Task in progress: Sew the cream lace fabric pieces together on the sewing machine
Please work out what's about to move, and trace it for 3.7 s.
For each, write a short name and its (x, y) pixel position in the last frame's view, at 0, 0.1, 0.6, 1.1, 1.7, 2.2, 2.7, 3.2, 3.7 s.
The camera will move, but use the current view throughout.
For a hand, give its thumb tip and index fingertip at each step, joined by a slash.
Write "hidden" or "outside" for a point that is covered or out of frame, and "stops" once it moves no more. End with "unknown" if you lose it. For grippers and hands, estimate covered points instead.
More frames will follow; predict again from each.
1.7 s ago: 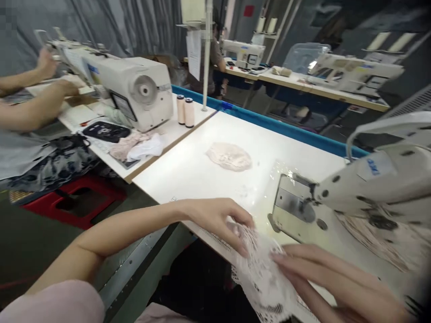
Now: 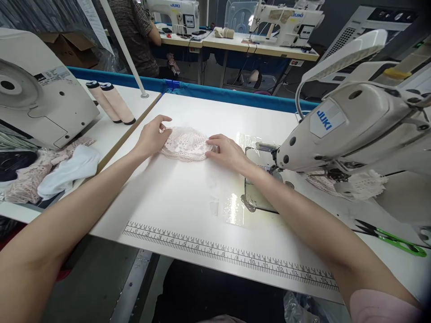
cream lace fabric piece: (187, 143) (186, 144) (186, 143) (183, 143) (179, 143) (177, 144) (180, 145) (189, 145) (185, 145)
left hand: (170, 132)/(171, 121) (170, 133)/(172, 125) (171, 127)/(172, 123) (168, 147)/(167, 126) (172, 135)/(171, 125) (172, 135)/(171, 125) (164, 146)/(169, 130) (180, 148)/(179, 136) (213, 171)/(230, 153)
right hand: (209, 152)/(204, 146) (209, 153)/(205, 145) (209, 153)/(205, 143) (200, 155)/(198, 152) (194, 153)/(193, 155) (195, 148)/(191, 153) (200, 148)/(192, 148) (212, 152)/(200, 144) (351, 196)/(334, 191)

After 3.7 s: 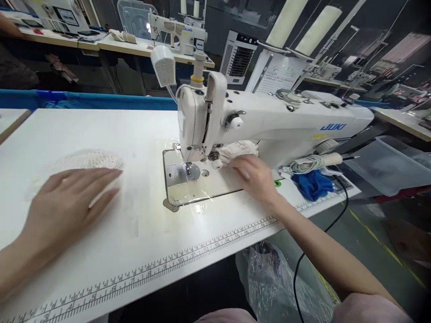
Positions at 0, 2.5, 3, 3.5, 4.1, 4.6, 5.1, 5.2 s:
cream lace fabric piece: (237, 152) (188, 214) (186, 224) (188, 223) (192, 216) stops
left hand: (113, 191)/(123, 165) (180, 204)/(176, 211) (175, 189)/(168, 203) (193, 197)/(184, 196) (184, 196)/(182, 199) (185, 195)/(181, 199) (189, 201)/(186, 199) (188, 200)/(190, 194)

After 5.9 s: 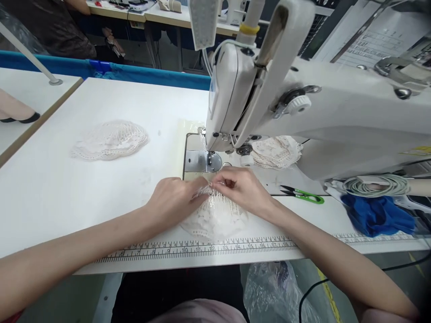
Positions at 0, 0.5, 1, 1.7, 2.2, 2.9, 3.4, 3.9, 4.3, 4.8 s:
cream lace fabric piece: (212, 213) (215, 200) (213, 190) (215, 188) (215, 183) (215, 172) (215, 170) (213, 175) (215, 172) (215, 167)
left hand: (204, 193)/(200, 190) (208, 193)/(212, 181) (211, 188)/(212, 173) (211, 185)/(212, 171) (211, 181)/(212, 167) (206, 180)/(203, 180) (211, 178)/(196, 191) (201, 192)/(214, 186) (204, 186)/(212, 180) (205, 174)/(212, 169)
right hand: (214, 184)/(212, 188) (220, 170)/(219, 171) (217, 175)/(217, 164) (218, 173)/(218, 163) (219, 170)/(218, 161) (224, 182)/(220, 175) (225, 177)/(219, 175) (224, 189)/(219, 190) (224, 185)/(219, 186) (223, 173)/(216, 173)

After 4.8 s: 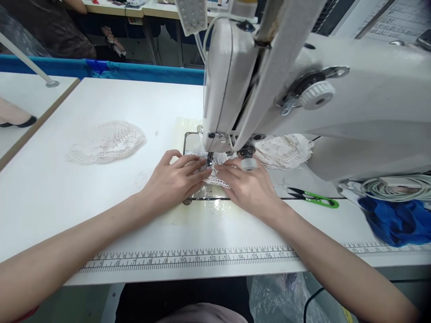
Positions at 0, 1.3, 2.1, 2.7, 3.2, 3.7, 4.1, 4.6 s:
cream lace fabric piece: (214, 170) (210, 167) (208, 161) (208, 160) (207, 157) (206, 153) (204, 151) (201, 152)
left hand: (203, 178)/(211, 172) (204, 192)/(212, 182) (206, 184)/(210, 171) (206, 185)/(208, 173) (206, 178)/(208, 165) (206, 178)/(209, 164) (206, 178)/(208, 163) (207, 181)/(202, 170)
right hand: (223, 176)/(216, 176) (224, 184)/(214, 188) (228, 172)/(212, 170) (228, 177)/(212, 171) (230, 174)/(213, 165) (232, 175)/(213, 162) (232, 175)/(214, 163) (236, 174)/(216, 165)

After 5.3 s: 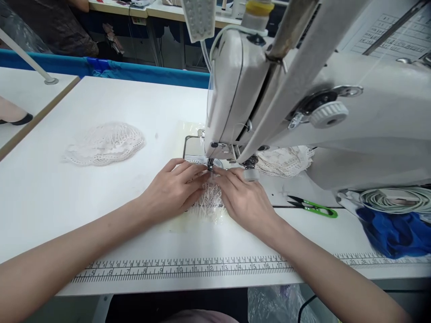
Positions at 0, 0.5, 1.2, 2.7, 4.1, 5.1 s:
cream lace fabric piece: (210, 190) (211, 192) (213, 189) (209, 179) (208, 170) (202, 153)
left hand: (204, 186)/(212, 178) (209, 195)/(210, 179) (211, 199)/(211, 178) (205, 192)/(211, 182) (207, 197)/(211, 185) (207, 186)/(209, 169)
right hand: (228, 186)/(213, 179) (224, 184)/(216, 168) (225, 184)/(215, 176) (222, 191)/(214, 190) (224, 189)/(213, 186) (230, 179)/(216, 170)

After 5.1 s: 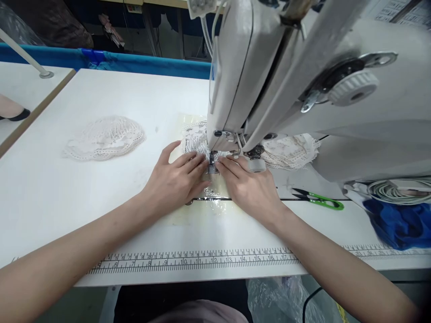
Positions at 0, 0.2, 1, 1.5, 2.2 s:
cream lace fabric piece: (205, 146) (205, 141) (210, 213) (216, 220) (217, 219)
left hand: (212, 180)/(213, 163) (210, 176)/(210, 160) (202, 184)/(193, 174) (205, 182)/(203, 184) (203, 182)/(201, 188)
right hand: (235, 173)/(220, 163) (236, 172)/(224, 161) (231, 196)/(227, 211) (218, 186)/(214, 179) (221, 191)/(215, 184)

